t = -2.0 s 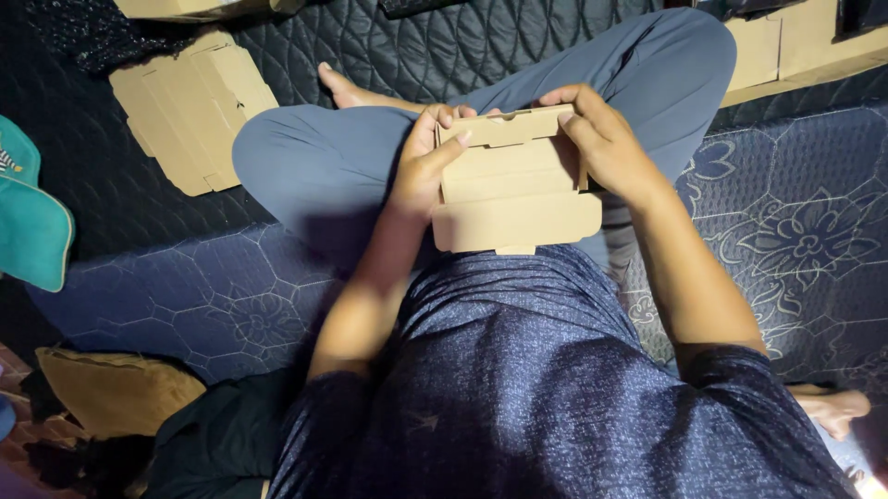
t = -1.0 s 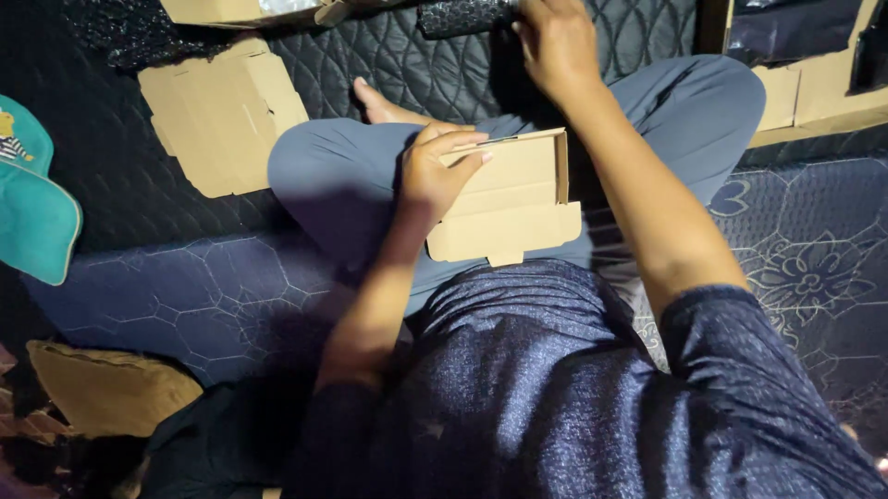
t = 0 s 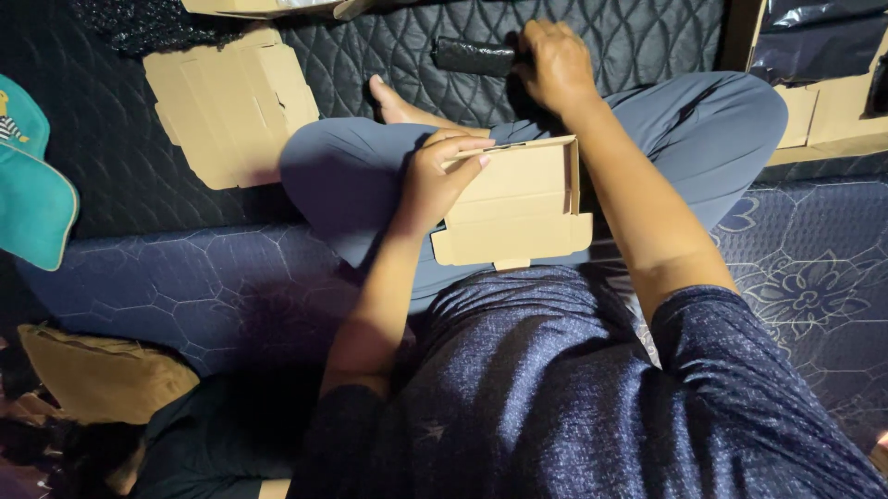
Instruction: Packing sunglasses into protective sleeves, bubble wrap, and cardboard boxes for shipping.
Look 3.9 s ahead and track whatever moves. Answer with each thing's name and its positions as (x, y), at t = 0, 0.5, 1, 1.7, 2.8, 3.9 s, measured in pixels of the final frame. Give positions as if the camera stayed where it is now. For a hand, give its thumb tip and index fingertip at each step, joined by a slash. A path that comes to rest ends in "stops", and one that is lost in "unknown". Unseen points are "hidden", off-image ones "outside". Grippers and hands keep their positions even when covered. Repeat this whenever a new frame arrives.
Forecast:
small cardboard mailer box: (512, 194) (502, 181) (498, 111) (615, 83) (600, 116) (583, 135)
black bubble-wrapped sunglasses: (479, 57) (488, 62) (680, 45) (576, 132) (592, 175) (587, 192)
left hand: (485, 157)/(489, 142) (434, 164)/(453, 138) (439, 165)/(424, 115) (561, 160)/(546, 113) (524, 129)/(514, 85) (490, 143)/(518, 152)
right hand: (521, 68)/(531, 44) (528, 75)/(529, 57) (665, 71)/(695, 65) (590, 166)/(609, 151) (617, 192)/(627, 153) (640, 159)/(669, 150)

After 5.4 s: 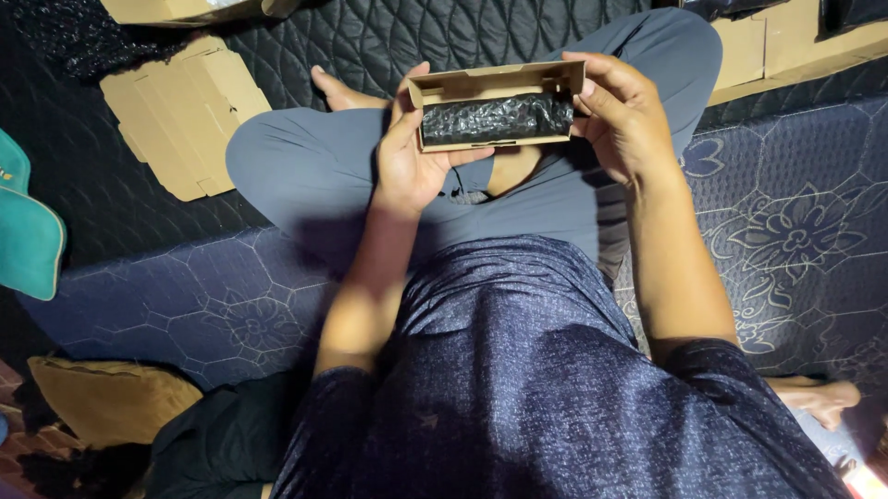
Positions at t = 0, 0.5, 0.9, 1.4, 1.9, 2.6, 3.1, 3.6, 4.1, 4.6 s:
small cardboard mailer box: (497, 100) (493, 111) (482, 94) (462, 91) (454, 100) (457, 99) (457, 99) (456, 95) (454, 96) (439, 86)
black bubble-wrapped sunglasses: (497, 119) (492, 123) (470, 107) hidden hidden hidden hidden hidden hidden hidden
left hand: (422, 107)/(426, 69) (407, 96)/(430, 81) (408, 100)/(404, 51) (447, 119)/(383, 58) (442, 124)/(398, 64) (452, 129)/(411, 65) (451, 130)/(412, 65) (454, 124)/(408, 60) (454, 125)/(411, 60) (442, 98)/(398, 59)
right hand: (577, 84)/(566, 59) (578, 88)/(562, 79) (549, 110)/(538, 88) (509, 136)/(515, 116) (476, 137)/(491, 120) (476, 132)/(488, 107) (480, 133)/(486, 117) (476, 139)/(484, 117) (477, 135)/(480, 121) (455, 153)/(456, 117)

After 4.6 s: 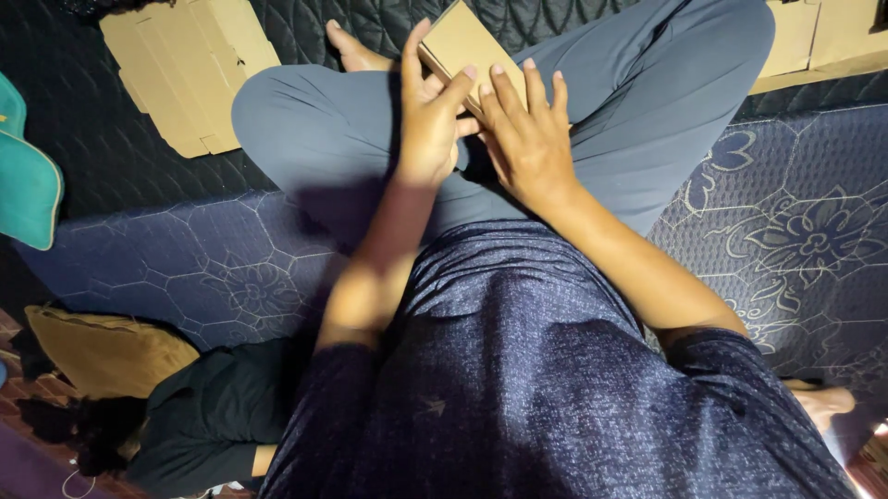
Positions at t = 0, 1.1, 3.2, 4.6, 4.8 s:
small cardboard mailer box: (469, 55) (516, 39) (488, 44) (730, 166) (737, 175)
black plastic mailer bag: hidden hidden outside (647, 46) (640, 41)
left hand: (471, 69)/(426, 23) (484, 61)/(498, 60) (434, 42)/(442, 18) (621, 131)/(618, 85) (642, 133)/(638, 111)
right hand: (479, 130)/(486, 91) (493, 122)/(521, 27) outside (738, 220)/(774, 211) (750, 227)/(787, 219)

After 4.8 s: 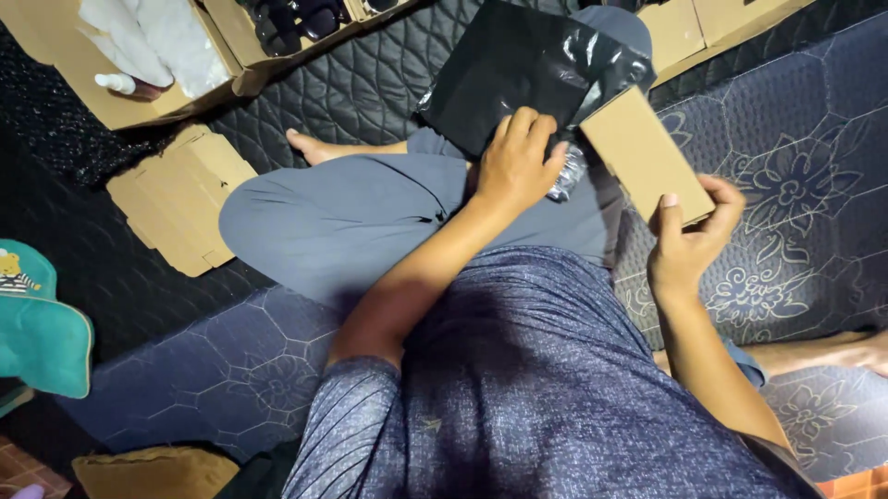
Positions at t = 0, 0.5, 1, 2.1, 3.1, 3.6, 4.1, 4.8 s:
small cardboard mailer box: (647, 159) (642, 164) (630, 173) (607, 183) hidden hidden hidden hidden
black plastic mailer bag: (527, 80) (542, 89) (553, 90) (587, 82) (579, 104) (592, 122) (576, 142) (570, 147)
left hand: (560, 149)/(548, 133) (541, 133)/(541, 130) (572, 153)/(575, 153) (573, 150)/(557, 138) (524, 128)/(511, 117) (497, 137)/(499, 119) (489, 149)/(491, 142) (488, 155)/(487, 148)
right hand: (675, 198)/(704, 182) (677, 196)/(704, 178) (649, 179)/(666, 162) (620, 191)/(633, 157) (594, 166)/(610, 154) (601, 179)/(626, 136) (618, 156)/(629, 153) (599, 172)/(606, 146)

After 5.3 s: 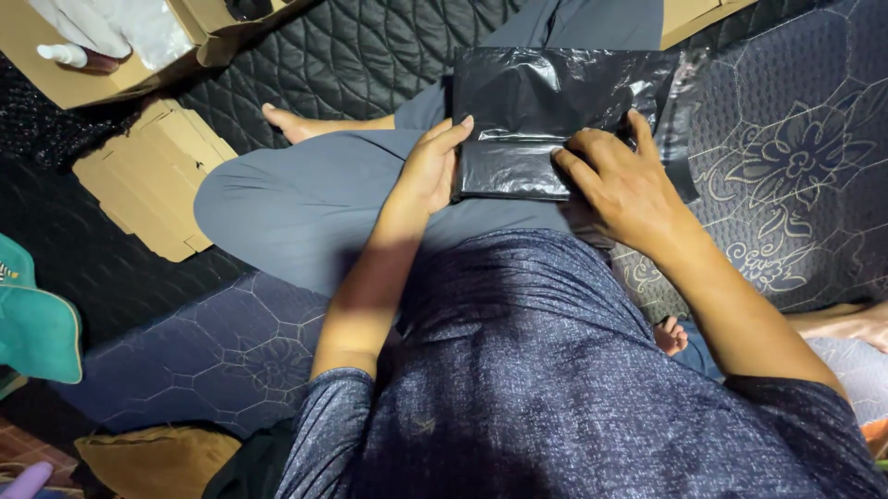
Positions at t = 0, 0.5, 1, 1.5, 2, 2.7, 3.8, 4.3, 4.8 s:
black plastic mailer bag: (569, 122) (557, 110) (569, 115) (568, 106) (559, 59) (572, 85) (524, 156) (512, 177) (526, 176)
left hand: (475, 125)/(481, 119) (484, 156)/(482, 106) (472, 123)/(468, 95) (464, 118)/(454, 92) (448, 111)/(435, 90) (488, 197)/(477, 122) (507, 197)/(493, 145) (508, 219)/(478, 134) (523, 214)/(499, 136)
right hand: (572, 201)/(566, 154) (587, 160)/(591, 112) (681, 131)/(684, 68) (674, 118)/(714, 65) (663, 102)/(659, 83) (559, 125)/(574, 93) (576, 139)/(543, 76) (529, 164)/(521, 126) (534, 196)/(548, 165)

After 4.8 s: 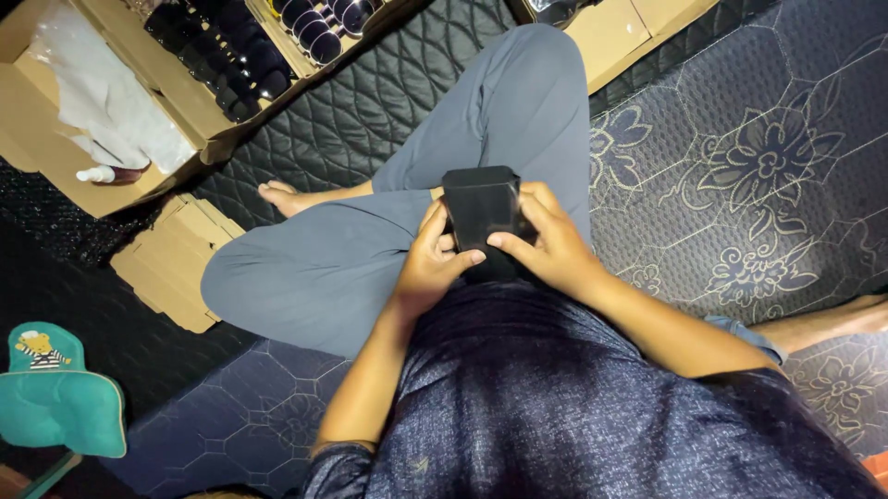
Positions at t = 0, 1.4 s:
black plastic mailer bag: (484, 219) (609, 8)
left hand: (489, 253)/(458, 187) (399, 202)/(389, 181)
right hand: (491, 237)/(500, 207) (612, 13)/(635, 18)

